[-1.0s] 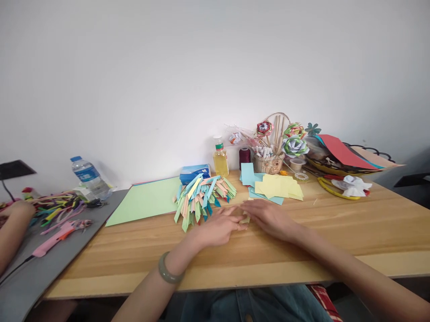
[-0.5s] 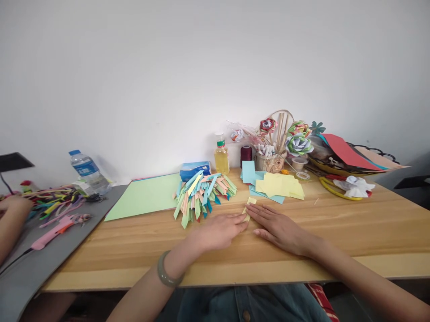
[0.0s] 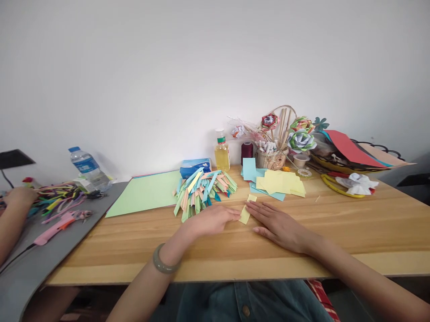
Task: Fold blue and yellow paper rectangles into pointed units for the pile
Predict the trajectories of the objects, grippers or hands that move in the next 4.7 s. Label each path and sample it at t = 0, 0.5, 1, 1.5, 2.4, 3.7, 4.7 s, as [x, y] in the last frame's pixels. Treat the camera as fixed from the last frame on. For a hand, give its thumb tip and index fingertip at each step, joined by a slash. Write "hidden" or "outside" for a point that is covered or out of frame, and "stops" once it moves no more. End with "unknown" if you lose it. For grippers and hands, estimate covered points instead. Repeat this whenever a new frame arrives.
left hand: [224, 220]/[244, 220] [229, 223]/[250, 226] [233, 214]/[249, 216] [228, 220]/[249, 223] [238, 214]/[252, 214] [222, 230]/[242, 237] [231, 219]/[242, 217]
right hand: [254, 231]/[243, 208] [255, 231]/[244, 208] [256, 231]/[244, 206] [255, 224]/[243, 204] [259, 211]/[246, 206] [260, 208]/[247, 205] [257, 205]/[250, 197]

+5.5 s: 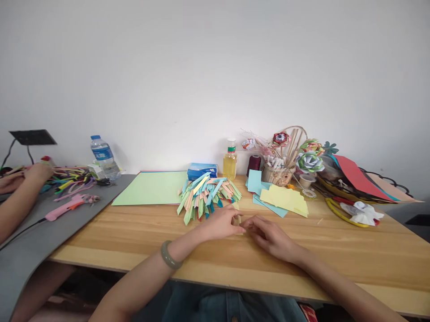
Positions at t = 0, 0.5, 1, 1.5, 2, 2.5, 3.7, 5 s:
yellow paper rectangle: [240, 221] [246, 222] [246, 221] [245, 222] [244, 222] [244, 222] [243, 223] [252, 241]
left hand: [244, 231]/[243, 216] [238, 225]/[243, 218] [237, 227]/[241, 225] [234, 233]/[238, 230] [235, 234]/[238, 229] [235, 233]/[236, 225] [228, 231]/[233, 233] [236, 228]/[237, 233]
right hand: [255, 234]/[244, 230] [253, 233]/[245, 234] [248, 236]/[244, 239] [249, 232]/[249, 238] [248, 230]/[249, 235] [248, 230]/[248, 235] [253, 241]/[243, 241] [251, 223]/[247, 225]

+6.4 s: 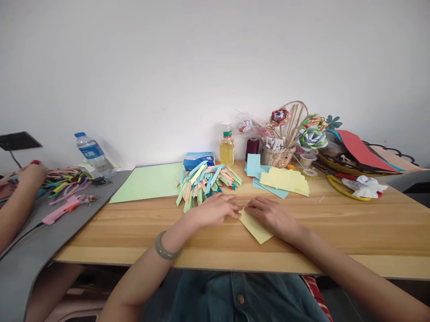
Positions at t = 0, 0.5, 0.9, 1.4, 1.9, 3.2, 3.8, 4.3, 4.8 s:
yellow paper rectangle: [255, 227] [256, 225] [253, 224] [251, 207] [250, 205] [250, 205] [253, 218] stops
left hand: [223, 211]/[242, 219] [221, 211]/[240, 219] [217, 209]/[240, 220] [235, 214]/[247, 220] [237, 217]/[245, 222] [239, 219]/[248, 219] [238, 211]/[240, 212] unknown
right hand: [251, 212]/[245, 214] [273, 214]/[259, 217] [265, 229]/[262, 235] [254, 217]/[250, 218] [252, 212]/[253, 218] [259, 213]/[253, 217] [249, 213]/[248, 221] [251, 204]/[249, 204] [253, 205]/[250, 211]

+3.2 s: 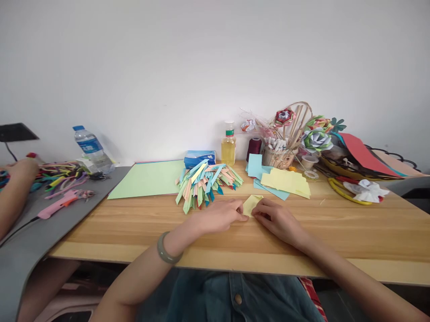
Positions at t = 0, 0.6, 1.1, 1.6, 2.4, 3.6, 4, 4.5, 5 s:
yellow paper rectangle: [251, 206] [253, 219] [255, 219] [254, 221] [254, 223] [255, 212] stops
left hand: [239, 219]/[249, 220] [239, 211]/[240, 213] unknown
right hand: [259, 214]/[254, 218] [250, 214]/[248, 221] [252, 204]/[249, 204] [254, 206]/[251, 211] [252, 209]/[251, 213] [274, 221]/[268, 223] [271, 214]/[265, 216] [268, 212]/[264, 214] [267, 210]/[269, 216]

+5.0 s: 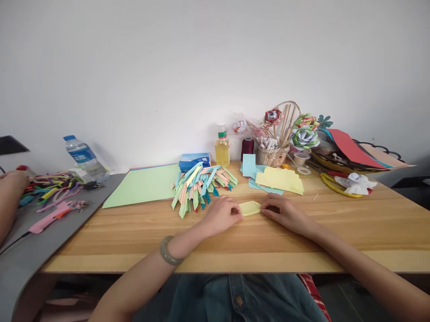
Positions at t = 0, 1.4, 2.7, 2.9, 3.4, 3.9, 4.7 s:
yellow paper rectangle: [249, 208] [250, 208] [251, 207] [249, 208] [244, 213] [240, 213] [243, 209]
left hand: [240, 216]/[239, 217] [239, 211]/[240, 212] [243, 219]/[246, 219] [241, 218]/[244, 219] [233, 210]/[239, 208] [237, 208]/[242, 210] [231, 211]/[234, 215]
right hand: [262, 209]/[264, 214] [262, 207]/[261, 210] [261, 207]/[260, 209] [262, 206]/[259, 210] [249, 242]/[244, 229] [254, 217]/[242, 209] [257, 207]/[254, 207]

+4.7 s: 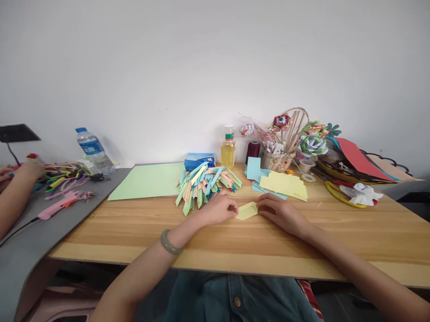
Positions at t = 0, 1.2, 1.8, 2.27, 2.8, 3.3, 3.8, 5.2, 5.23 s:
left hand: [234, 213]/[237, 216] [235, 212]/[235, 214] [236, 213]/[234, 213] [237, 208]/[236, 213] [236, 208]/[235, 212] [236, 207]/[233, 211] [238, 210]/[242, 209] [239, 224]/[246, 211] [237, 224]/[245, 212]
right hand: [261, 210]/[257, 210] [257, 213]/[254, 217] [257, 213]/[257, 216] [256, 210]/[258, 215] [257, 208]/[258, 214] [257, 207]/[258, 215] [257, 206]/[258, 211] [257, 230]/[247, 209] [258, 230]/[247, 209]

